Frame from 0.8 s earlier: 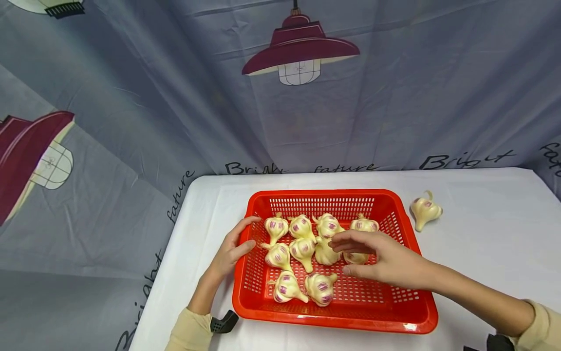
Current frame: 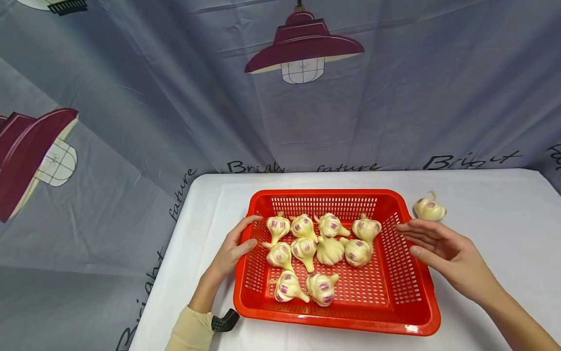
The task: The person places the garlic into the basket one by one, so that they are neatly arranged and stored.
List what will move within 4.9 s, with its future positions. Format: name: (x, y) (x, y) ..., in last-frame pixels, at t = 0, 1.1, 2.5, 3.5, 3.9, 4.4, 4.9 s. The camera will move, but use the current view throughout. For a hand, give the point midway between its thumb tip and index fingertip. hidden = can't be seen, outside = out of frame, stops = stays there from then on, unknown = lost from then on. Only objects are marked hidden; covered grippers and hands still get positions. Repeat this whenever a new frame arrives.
white garlic bulb with purple marks: (430, 210) (430, 210) (430, 210) (453, 211) (452, 208) (430, 225) (392, 251)
right hand: (417, 238) (472, 241) (436, 209) (457, 212) (454, 212) (433, 228) (395, 253)

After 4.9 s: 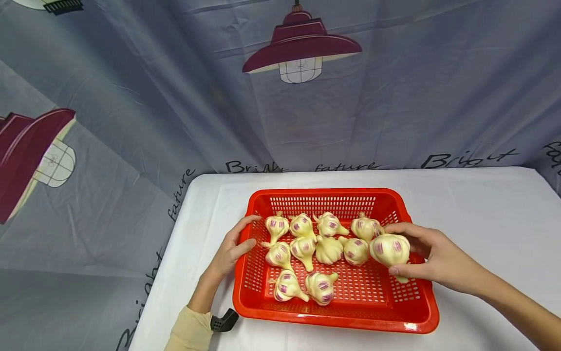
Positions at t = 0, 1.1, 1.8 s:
white garlic bulb with purple marks: (390, 251) (358, 289) (352, 292)
right hand: (393, 252) (360, 296) (355, 295)

